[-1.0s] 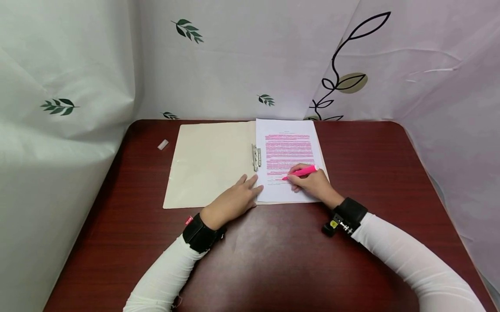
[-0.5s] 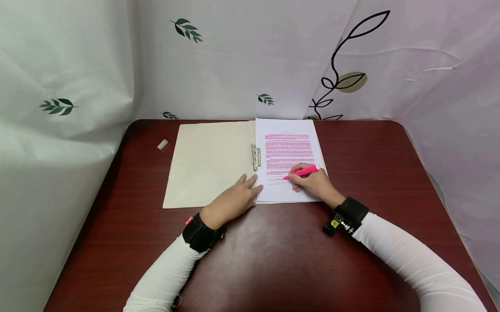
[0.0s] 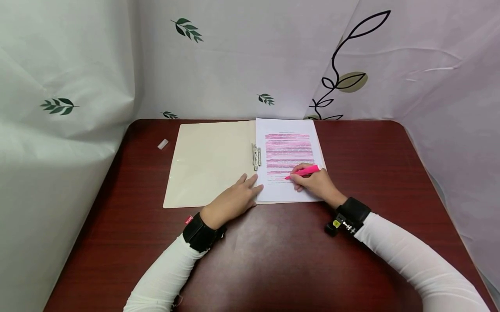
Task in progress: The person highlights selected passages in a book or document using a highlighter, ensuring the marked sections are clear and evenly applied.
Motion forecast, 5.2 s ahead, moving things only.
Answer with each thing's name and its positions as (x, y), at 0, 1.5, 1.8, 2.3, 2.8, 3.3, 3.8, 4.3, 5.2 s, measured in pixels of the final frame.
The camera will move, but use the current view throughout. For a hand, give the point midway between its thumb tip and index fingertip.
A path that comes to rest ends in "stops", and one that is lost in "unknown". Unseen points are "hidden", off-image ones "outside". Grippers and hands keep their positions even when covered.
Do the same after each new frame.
pink highlighter: (304, 172) (309, 172) (310, 172) (313, 172) (316, 172) (318, 172) (320, 172) (322, 172) (325, 173)
right hand: (289, 178) (294, 178) (295, 178) (298, 178) (300, 178) (302, 178) (305, 178) (307, 178) (309, 178)

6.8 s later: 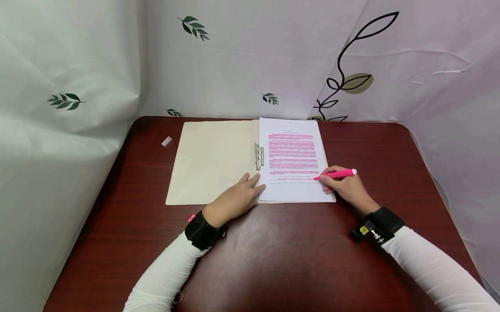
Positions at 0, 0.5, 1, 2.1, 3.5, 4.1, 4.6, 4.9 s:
pink highlighter: (336, 174) (338, 175) (340, 175) (352, 166) (295, 166) (289, 172) stops
right hand: (320, 179) (322, 179) (324, 178) (334, 168) (277, 171) (273, 177) stops

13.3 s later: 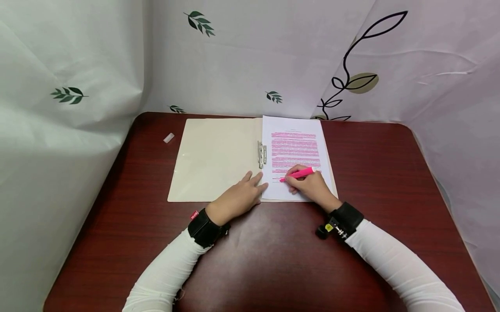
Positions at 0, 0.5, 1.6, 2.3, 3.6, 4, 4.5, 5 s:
pink highlighter: (298, 173) (300, 174) (303, 174) (305, 176) (310, 175) (311, 175) stops
right hand: (284, 180) (284, 180) (287, 180) (291, 181) (295, 181) (296, 181) stops

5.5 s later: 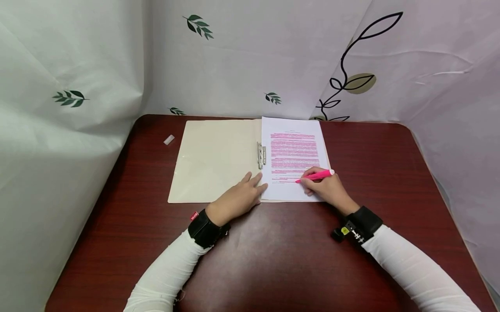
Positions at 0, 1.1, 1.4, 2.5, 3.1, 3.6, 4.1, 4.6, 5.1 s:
pink highlighter: (316, 176) (321, 177) (323, 176) (329, 177) (334, 177) (336, 178) (339, 178) (343, 178) (345, 179)
right hand: (300, 182) (305, 182) (307, 182) (313, 182) (317, 181) (320, 182) (323, 182) (326, 182) (328, 181)

